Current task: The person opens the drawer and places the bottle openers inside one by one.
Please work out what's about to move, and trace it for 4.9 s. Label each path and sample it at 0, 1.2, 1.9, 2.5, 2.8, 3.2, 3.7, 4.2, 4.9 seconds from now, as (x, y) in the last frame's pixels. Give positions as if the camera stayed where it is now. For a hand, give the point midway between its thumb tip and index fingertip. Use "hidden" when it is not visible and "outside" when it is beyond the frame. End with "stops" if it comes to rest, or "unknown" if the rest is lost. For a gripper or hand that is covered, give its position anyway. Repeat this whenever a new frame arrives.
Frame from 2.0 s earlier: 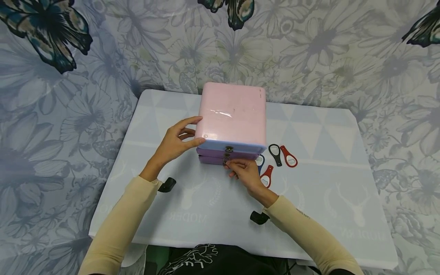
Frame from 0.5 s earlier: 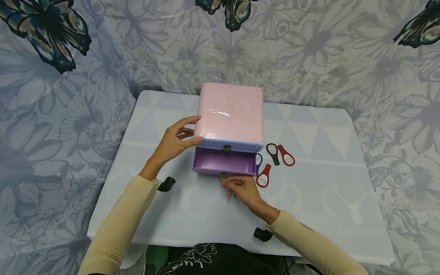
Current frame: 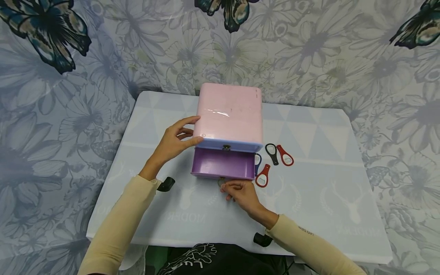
right hand: (222, 187) (236, 196) (265, 186) (266, 178) (265, 177) (265, 178) (267, 178) (270, 178) (274, 175)

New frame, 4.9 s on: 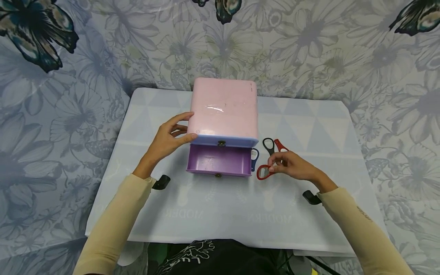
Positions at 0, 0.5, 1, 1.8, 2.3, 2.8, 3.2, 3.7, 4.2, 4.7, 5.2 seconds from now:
red bottle opener: (266, 171) (252, 169) (232, 163) (212, 163) (205, 164) stops
right hand: (271, 170) (257, 168) (236, 164) (215, 162) (207, 164) (205, 162) (209, 165) (224, 165) (241, 162) (258, 152) (259, 155)

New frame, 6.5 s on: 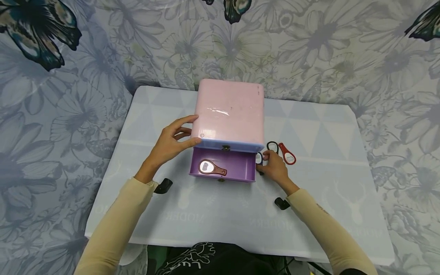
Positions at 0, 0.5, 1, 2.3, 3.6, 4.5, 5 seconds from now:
blue bottle opener: (259, 162) (261, 161) (266, 159) (261, 167) (235, 163) stops
right hand: (260, 162) (263, 166) (269, 162) (266, 171) (238, 166) (242, 179) (222, 194)

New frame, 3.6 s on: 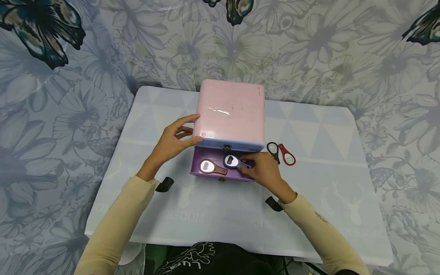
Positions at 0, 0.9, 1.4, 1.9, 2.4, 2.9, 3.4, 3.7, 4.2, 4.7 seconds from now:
purple middle drawer: (223, 165) (223, 165) (223, 165) (223, 165) (224, 164) (224, 161) (225, 157) stops
right hand: (239, 165) (243, 179) (222, 193) (220, 185) (218, 185) (219, 179) (222, 168) (223, 164) (222, 161) (223, 160)

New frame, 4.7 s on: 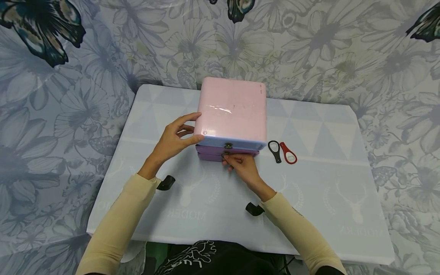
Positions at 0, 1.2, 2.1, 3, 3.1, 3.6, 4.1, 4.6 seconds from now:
purple bottom drawer: (224, 160) (224, 160) (225, 159) (225, 161) (224, 162) (224, 167) (223, 171) (223, 172)
right hand: (224, 158) (228, 166) (225, 167) (224, 174) (224, 175) (223, 186) (223, 193) (222, 196)

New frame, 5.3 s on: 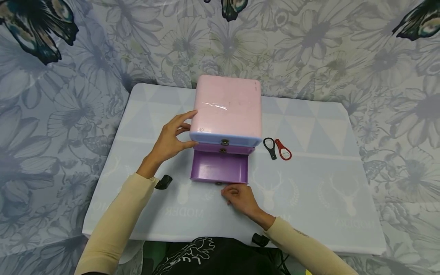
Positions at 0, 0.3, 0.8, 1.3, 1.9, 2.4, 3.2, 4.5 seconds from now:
black bottle opener: (270, 147) (270, 147) (270, 147) (270, 147) (271, 147) (271, 147) (271, 148) (262, 160)
right hand: (222, 194) (229, 196) (249, 192) (264, 164) (272, 150) (273, 149) (273, 151) (265, 165)

